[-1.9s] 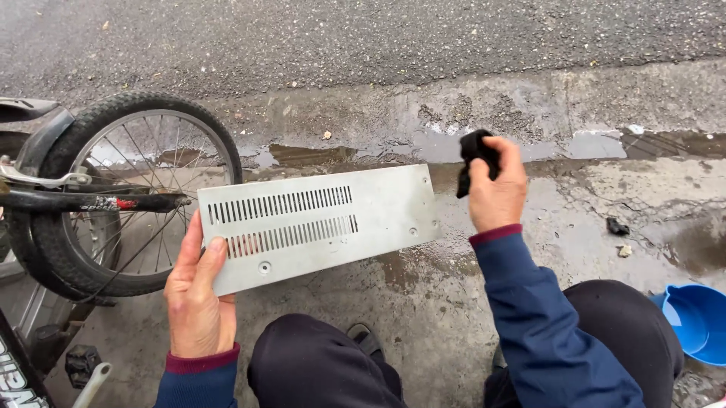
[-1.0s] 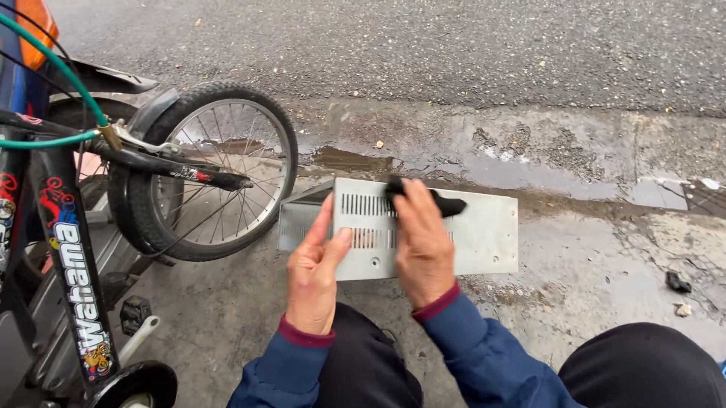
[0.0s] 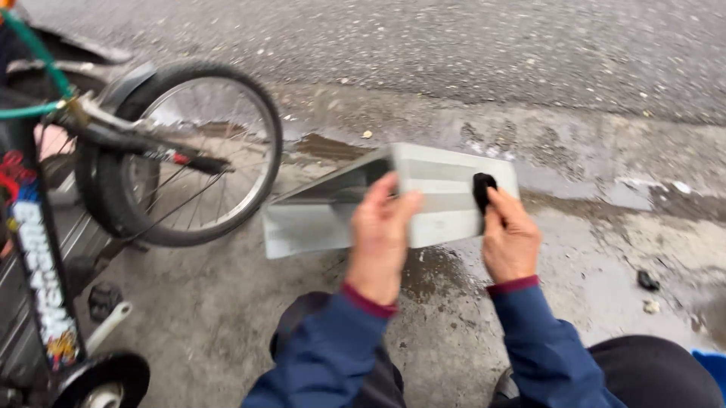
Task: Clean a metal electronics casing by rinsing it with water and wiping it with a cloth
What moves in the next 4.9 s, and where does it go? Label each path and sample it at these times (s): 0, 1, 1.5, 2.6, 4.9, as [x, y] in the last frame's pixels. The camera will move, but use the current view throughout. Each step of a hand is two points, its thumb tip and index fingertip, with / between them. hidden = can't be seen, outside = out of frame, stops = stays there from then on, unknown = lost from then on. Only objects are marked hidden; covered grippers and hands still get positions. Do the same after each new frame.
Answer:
vented metal casing cover: [408, 202] [437, 229] [509, 147] [544, 268] hidden
black wiping cloth: [484, 190] [549, 299] outside outside outside
left hand: [425, 194]/[409, 169] [405, 172]/[398, 166] [464, 155]/[460, 145] [535, 270]/[526, 251] outside
right hand: [494, 203]/[489, 187] [536, 308]/[540, 284] outside outside outside

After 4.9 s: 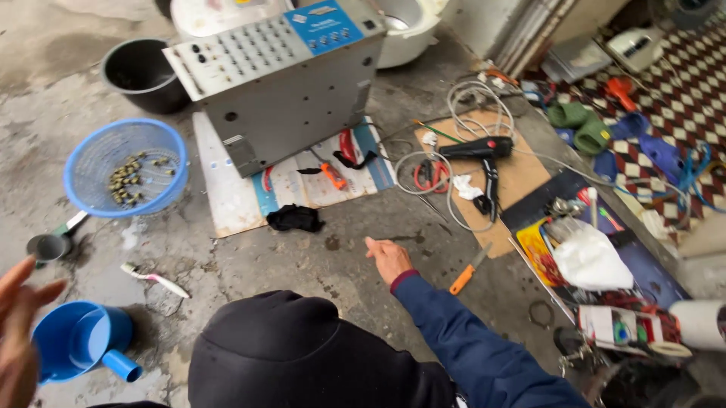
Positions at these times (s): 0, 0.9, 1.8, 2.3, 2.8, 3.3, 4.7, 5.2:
small black fabric scrap: [483, 204] [479, 210] [137, 259] outside [70, 364] hidden outside hidden
left hand: [51, 276]/[55, 243] [137, 351]/[115, 332] [157, 244]/[167, 232] [20, 385]/[40, 372] outside outside outside outside
right hand: [367, 242]/[365, 256] [465, 227]/[472, 224] [206, 219]/[200, 216] [40, 383]/[32, 367] [133, 334]/[123, 324] [148, 233]/[138, 213] outside outside

